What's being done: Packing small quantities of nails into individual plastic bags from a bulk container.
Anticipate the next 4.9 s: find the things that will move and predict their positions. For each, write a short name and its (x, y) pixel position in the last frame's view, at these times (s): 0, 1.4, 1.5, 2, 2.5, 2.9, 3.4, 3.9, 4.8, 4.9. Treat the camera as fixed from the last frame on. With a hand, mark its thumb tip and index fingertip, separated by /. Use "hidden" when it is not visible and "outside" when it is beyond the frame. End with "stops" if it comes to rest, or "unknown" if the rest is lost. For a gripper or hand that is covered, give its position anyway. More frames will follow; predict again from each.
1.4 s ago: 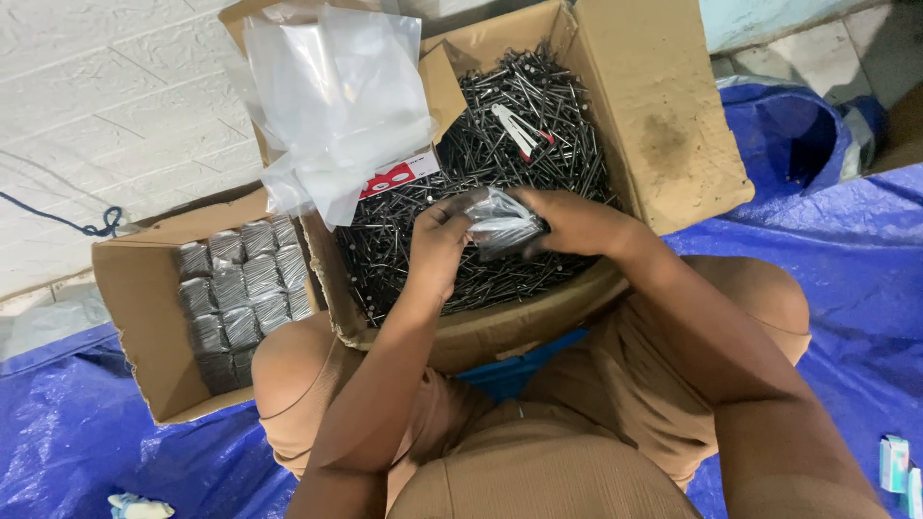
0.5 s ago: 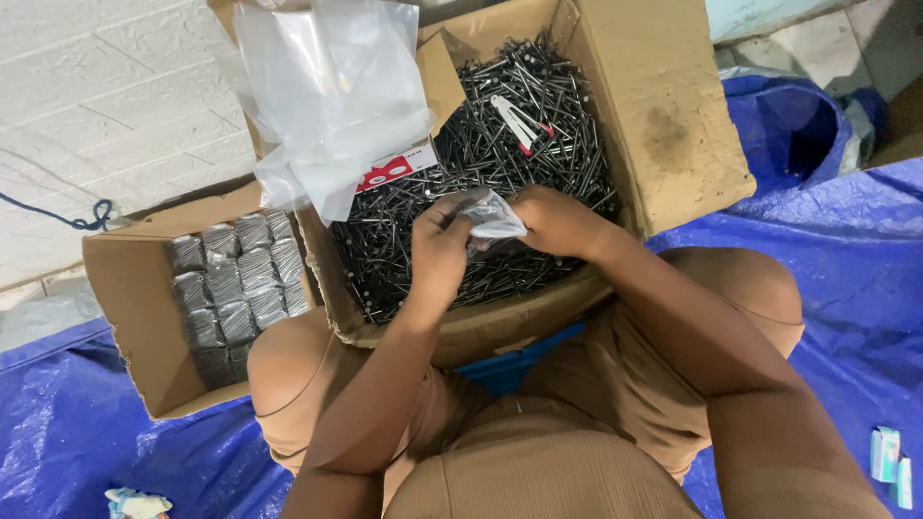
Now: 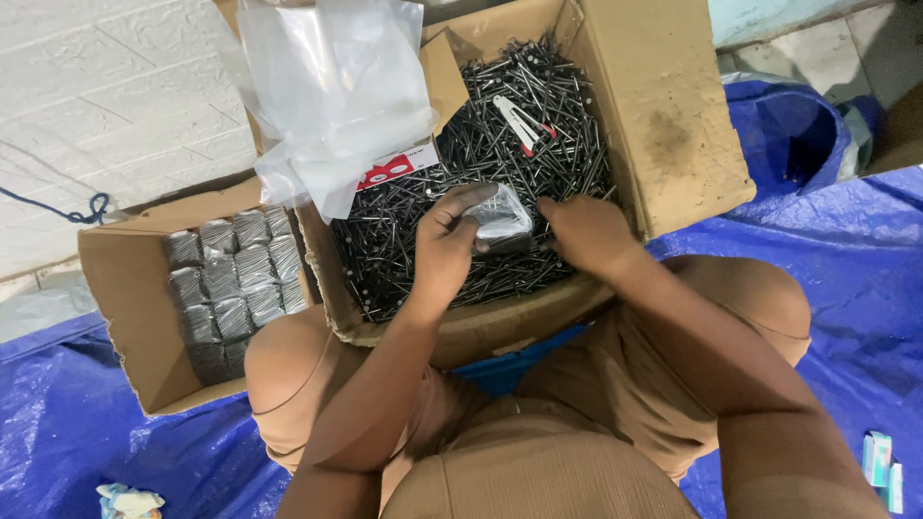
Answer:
right hand: (558, 246)/(544, 211) (504, 213)/(505, 223) (502, 214)/(505, 229) (521, 233)/(535, 209) (567, 259)/(544, 248) (544, 265)/(538, 252) (573, 210)/(572, 200) (512, 223)/(512, 221) (554, 251)/(534, 194) (581, 250)/(534, 198)

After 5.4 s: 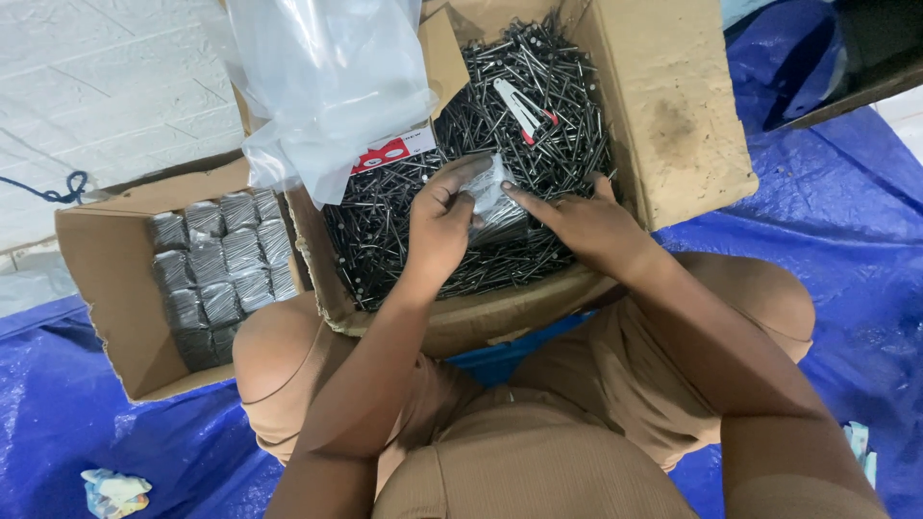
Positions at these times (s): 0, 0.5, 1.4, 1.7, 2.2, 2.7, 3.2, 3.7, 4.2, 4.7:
small clear plastic bag of nails: (495, 199) (512, 198) (492, 202) (490, 206) (504, 207) (515, 208) (525, 218) (527, 244) (528, 225) (520, 221)
left hand: (464, 197)/(490, 162) (482, 208)/(510, 172) (473, 199)/(500, 173) (471, 199)/(498, 169) (477, 204)/(508, 176) (472, 221)/(506, 209) (497, 234)/(519, 212) (499, 256)/(530, 245) (498, 242)/(521, 216) (494, 232)/(513, 203)
right hand: (578, 224)/(514, 190) (574, 217)/(569, 149) (497, 207)/(488, 204) (503, 198)/(489, 189) (497, 239)/(516, 202) (506, 245)/(524, 154) (531, 226)/(517, 210) (508, 248)/(511, 228) (546, 253)/(529, 202) (574, 229)/(545, 205)

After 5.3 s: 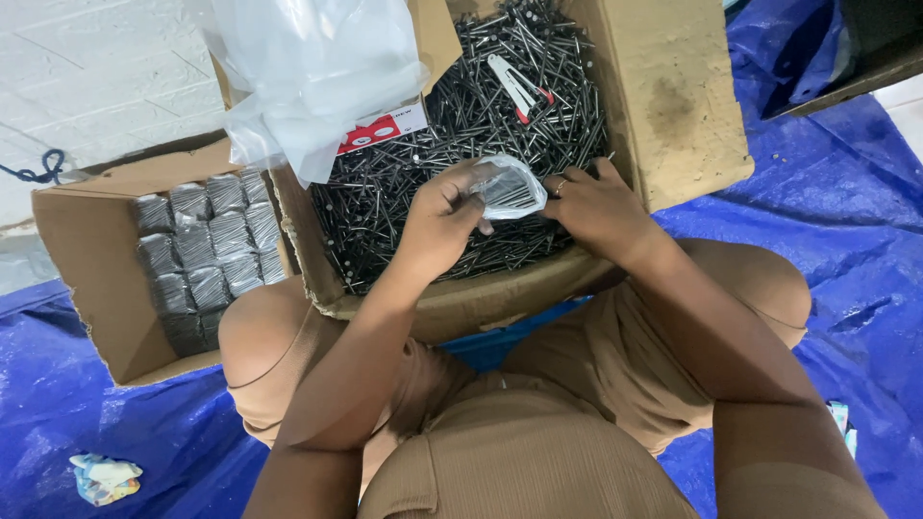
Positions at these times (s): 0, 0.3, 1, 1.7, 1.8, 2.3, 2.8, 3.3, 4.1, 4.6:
small bunch of steel nails: hidden hidden hidden hidden hidden (586, 184) (561, 165) hidden hidden hidden
right hand: (571, 215)/(549, 215) (582, 199)/(570, 173) (507, 194)/(505, 203) (561, 160)/(538, 159) (579, 213)/(568, 202) (619, 186)/(601, 167) (585, 160)/(583, 141) (528, 193)/(518, 183) (565, 229)/(548, 219) (580, 233)/(554, 202)

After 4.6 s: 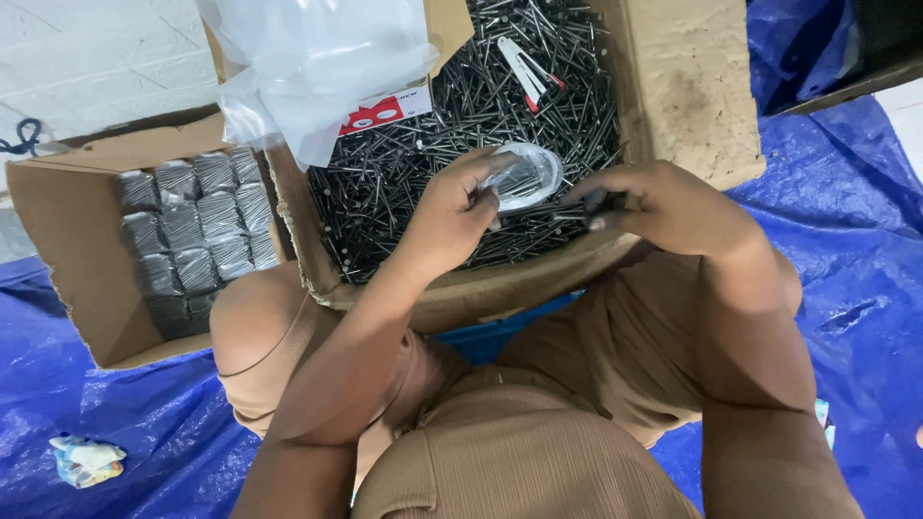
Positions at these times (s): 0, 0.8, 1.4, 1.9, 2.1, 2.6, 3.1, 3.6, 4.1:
right hand: (594, 229)/(567, 195) (528, 184)/(519, 196) (565, 187)/(526, 194) (539, 228)/(529, 231) (533, 230)/(529, 230) (575, 233)/(568, 207) (552, 175)/(547, 171) (550, 193)/(529, 194) (553, 198)/(548, 188)

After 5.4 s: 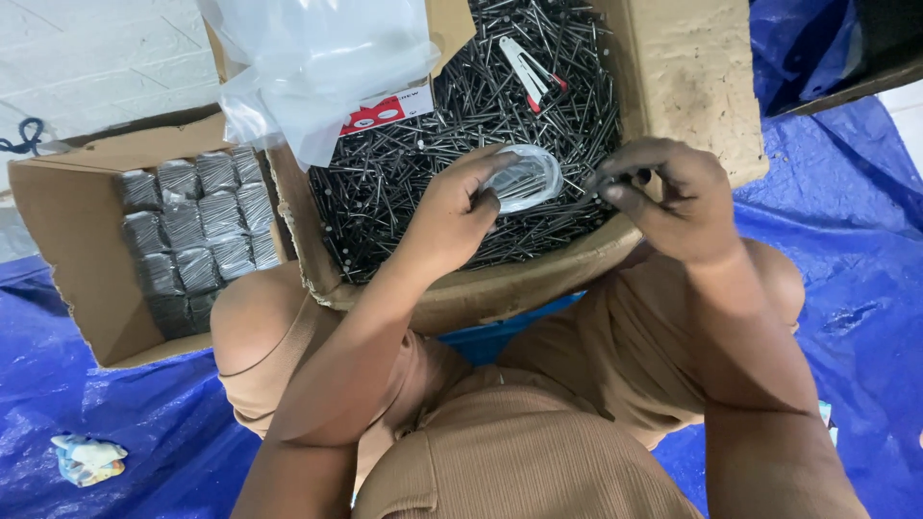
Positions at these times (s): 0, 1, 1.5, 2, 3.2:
right hand: (595, 194)/(598, 166) (540, 202)/(537, 194) (548, 209)/(532, 196) (525, 252)/(532, 237) (544, 200)/(540, 191)

